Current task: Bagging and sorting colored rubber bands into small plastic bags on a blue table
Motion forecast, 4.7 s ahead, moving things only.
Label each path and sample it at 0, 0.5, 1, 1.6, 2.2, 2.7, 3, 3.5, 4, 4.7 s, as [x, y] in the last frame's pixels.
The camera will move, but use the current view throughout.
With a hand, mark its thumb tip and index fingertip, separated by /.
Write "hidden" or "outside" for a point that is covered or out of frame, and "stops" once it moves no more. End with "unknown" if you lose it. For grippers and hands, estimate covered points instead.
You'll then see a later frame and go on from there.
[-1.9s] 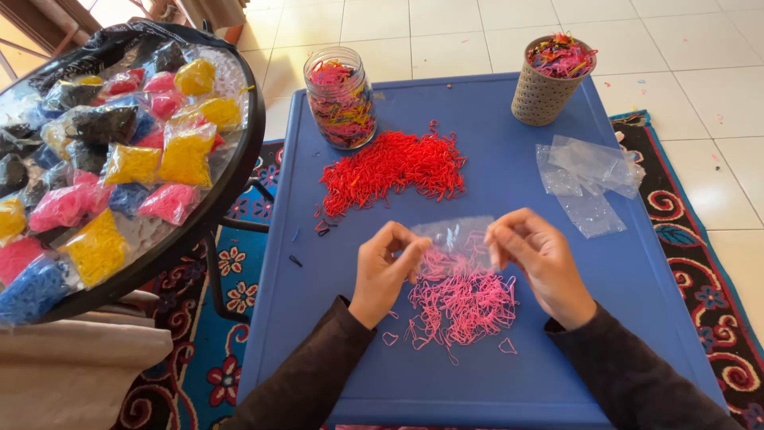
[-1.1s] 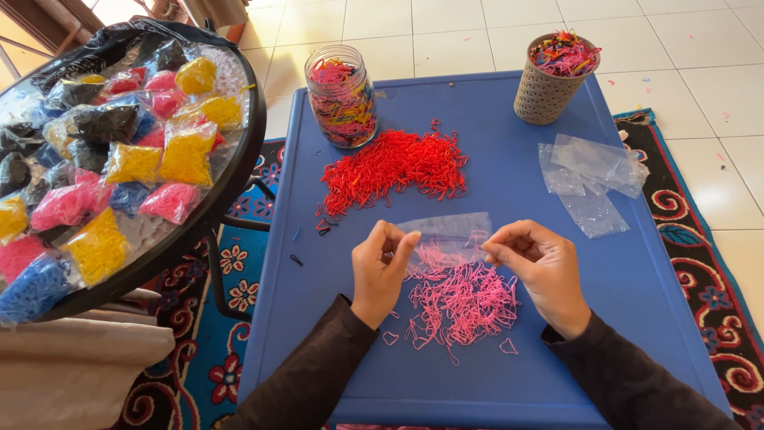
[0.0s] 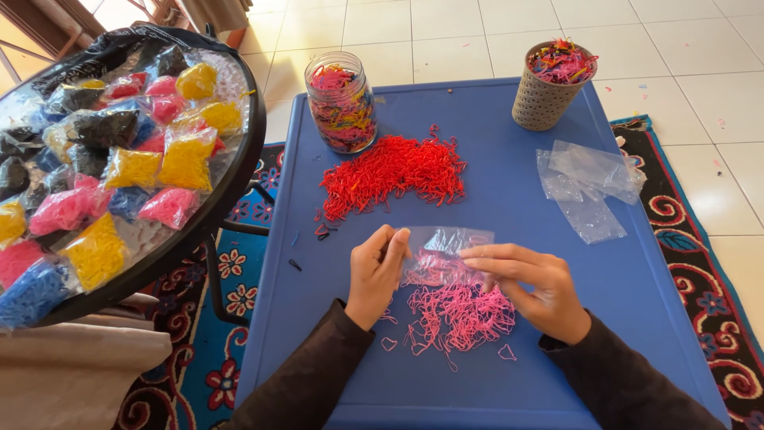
small clear plastic bag: [445, 254] [425, 260] [428, 273] [344, 206] [382, 218] [399, 230] [404, 232] [415, 234] [424, 241] [430, 250]
bunch of pink rubber bands: [460, 307] [460, 307] [460, 307] [452, 287] [487, 279] [467, 282] [472, 279] [471, 285] [463, 284] [464, 294]
left hand: [400, 233]/[407, 259] [401, 230]/[409, 226] [426, 259]/[432, 250] [360, 208]/[344, 202] [393, 224]/[376, 208] [400, 240]/[391, 221] [405, 241]/[396, 222] [413, 250]/[406, 227] [422, 256]/[416, 232] [428, 264]/[421, 239]
right hand: [494, 269]/[466, 267] [468, 283]/[451, 263] [442, 301]/[427, 276] [363, 369]/[336, 348] [418, 288]/[410, 256] [431, 365]/[413, 292] [430, 323]/[414, 284] [488, 342]/[506, 260] [466, 299]/[464, 238] [456, 312]/[439, 275]

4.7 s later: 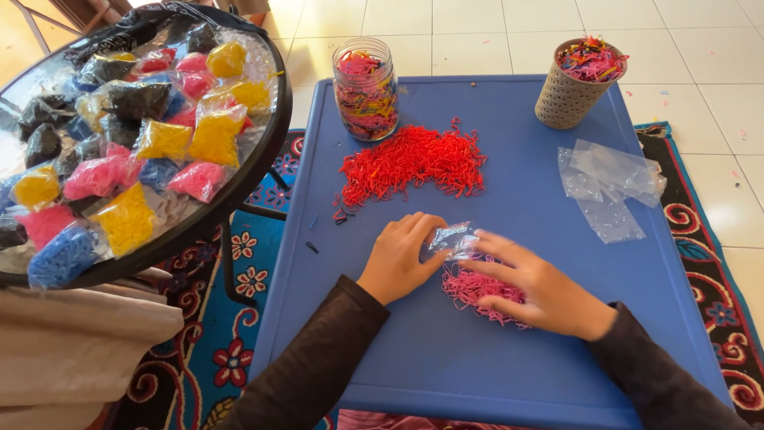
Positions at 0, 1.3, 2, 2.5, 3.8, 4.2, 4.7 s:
small clear plastic bag: [451, 241] [457, 252] [468, 267] [471, 268] [452, 242] [461, 257] [474, 267]
bunch of pink rubber bands: [483, 285] [493, 291] [498, 288] [498, 287] [481, 287] [495, 289] [499, 283]
left hand: [448, 255]/[443, 229] [471, 273]/[441, 244] [485, 288]/[466, 252] [485, 289]/[466, 255] [471, 254]/[456, 245] [472, 269]/[455, 242] [479, 278]/[470, 254]
right hand: [476, 303]/[461, 266] [510, 287]/[492, 271] [508, 277]/[500, 262] [524, 275]/[508, 238] [477, 317]/[470, 277] [514, 287]/[498, 277] [503, 279]/[496, 253]

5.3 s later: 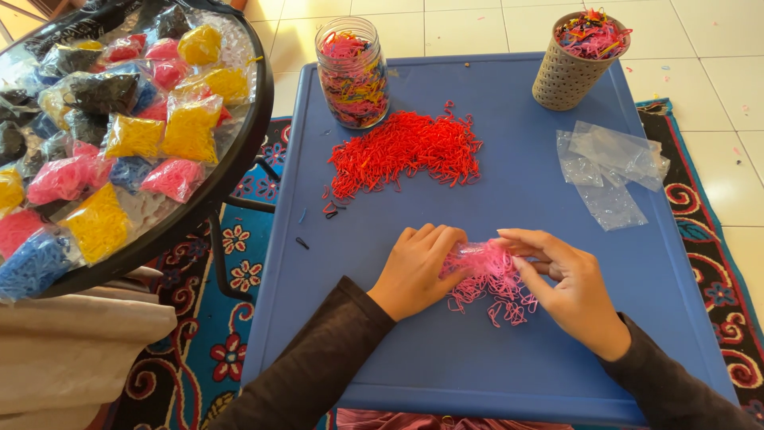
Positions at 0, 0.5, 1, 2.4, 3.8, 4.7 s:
small clear plastic bag: [468, 258] [469, 261] [441, 230] [465, 258] [463, 249] [429, 217]
bunch of pink rubber bands: [494, 277] [495, 287] [486, 282] [499, 279] [490, 295] [480, 292]
left hand: [473, 270]/[462, 246] [470, 272]/[464, 252] [468, 250]/[454, 228] [464, 269]/[469, 239] [463, 264]/[462, 238] [452, 232]/[433, 226]
right hand: [516, 262]/[502, 234] [496, 283]/[485, 267] [509, 261]/[498, 253] [496, 275]/[495, 242] [498, 271]/[481, 262] [460, 326]/[439, 295]

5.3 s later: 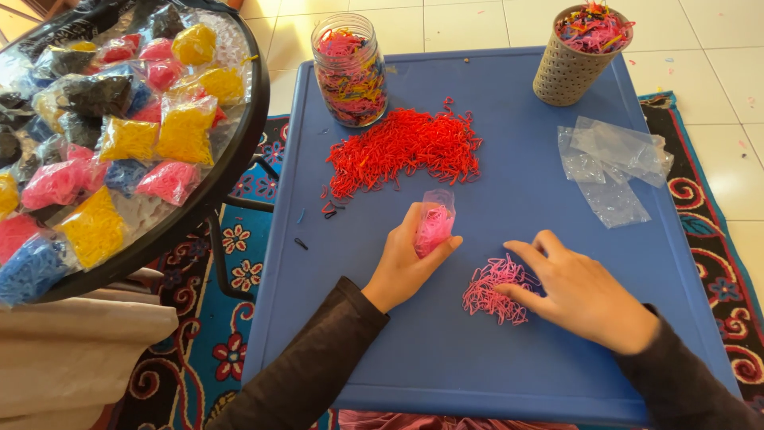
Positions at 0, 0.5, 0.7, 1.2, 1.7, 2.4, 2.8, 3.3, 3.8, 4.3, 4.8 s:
small clear plastic bag: [434, 223] [461, 244] [466, 250] [473, 260] [477, 262] [453, 234] [417, 219] [417, 221] [429, 216] [445, 230] [460, 247]
bunch of pink rubber bands: [498, 290] [481, 285] [488, 291] [503, 282] [492, 284] [489, 290] [487, 278] [481, 274] [491, 298] [490, 292] [506, 291]
left hand: [457, 240]/[443, 225] [456, 258]/[458, 226] [457, 258]/[461, 235] [450, 258]/[464, 241] [459, 259]/[468, 245] [471, 253]/[460, 234] [438, 220]/[440, 212] [431, 211]/[441, 207] [456, 234]/[444, 216] [461, 248]/[455, 221] [447, 266]/[465, 230]
right hand: [499, 289]/[507, 247] [475, 295]/[474, 285] [492, 292]/[486, 290] [514, 268]/[505, 263] [530, 268]/[503, 250] [524, 262]/[513, 251] [450, 345]/[417, 332] [468, 311]/[461, 271] [489, 320]/[463, 288] [498, 313]/[474, 296] [511, 285]/[500, 280]

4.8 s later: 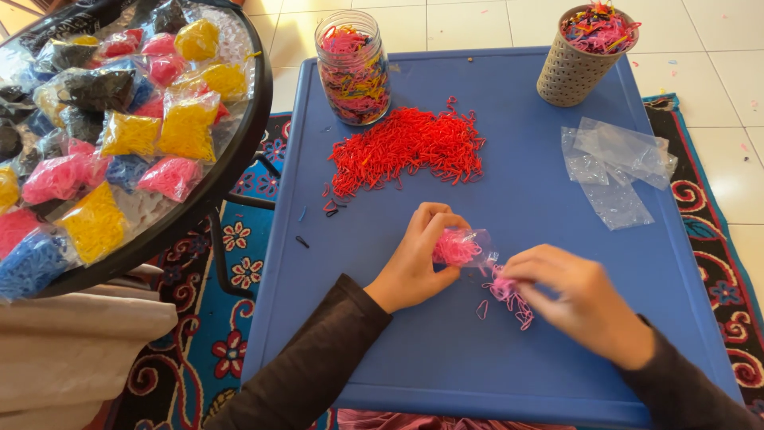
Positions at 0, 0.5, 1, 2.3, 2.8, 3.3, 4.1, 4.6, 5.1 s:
small clear plastic bag: [462, 247] [474, 261] [469, 252] [431, 228] [434, 229] [451, 241] [457, 246] [457, 245] [453, 239]
bunch of pink rubber bands: [507, 291] [507, 280] [476, 257] [430, 233] [434, 235] [446, 245] [453, 247] [453, 248] [449, 242]
left hand: [448, 266]/[467, 230] [454, 273]/[478, 239] [453, 271]/[475, 237] [449, 249]/[460, 233] [455, 252]/[463, 237] [472, 263]/[458, 241] [474, 262]/[464, 239] [473, 261]/[465, 238] [469, 255]/[456, 220]
right hand: [512, 286]/[502, 280] [518, 281]/[505, 260] [541, 256]/[529, 245] [477, 349]/[457, 323] [522, 341]/[469, 323] [504, 316]/[487, 297] [484, 251]/[470, 236] [487, 243]/[479, 239] [471, 278]/[471, 255]

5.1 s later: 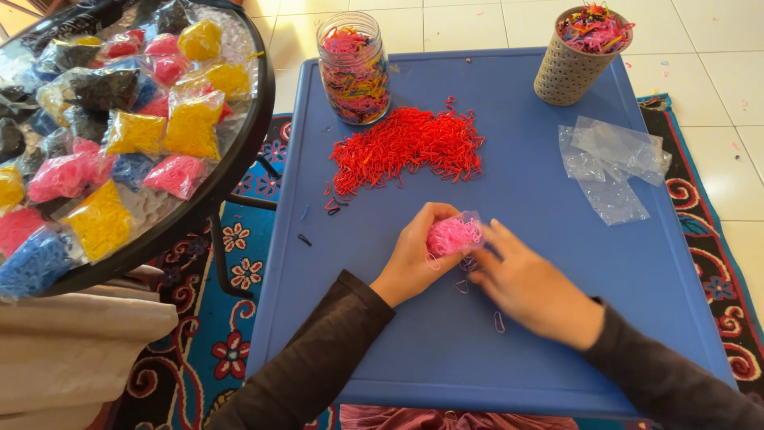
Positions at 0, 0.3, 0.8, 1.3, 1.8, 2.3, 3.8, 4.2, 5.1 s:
small clear plastic bag: [455, 235] [460, 245] [458, 232] [467, 238] [453, 226] [444, 219] [457, 228] stops
bunch of pink rubber bands: [451, 238] [457, 246] [453, 235] [462, 241] [449, 229] [440, 223] [453, 231] stops
left hand: [471, 251]/[458, 217] [449, 252]/[456, 207] [450, 246]/[451, 203] [460, 258]/[458, 208] [447, 239]/[444, 198] [440, 234]/[435, 194] [451, 241]/[454, 219] [457, 247]/[457, 223] [466, 246]/[455, 225]
right hand: [473, 273]/[473, 250] [481, 268]/[481, 257] [464, 280]/[477, 284] [457, 285]/[457, 272] [471, 283]/[466, 282] [474, 287]/[485, 287] [500, 301]/[492, 308] [503, 276]/[495, 275] [509, 274]/[508, 267]

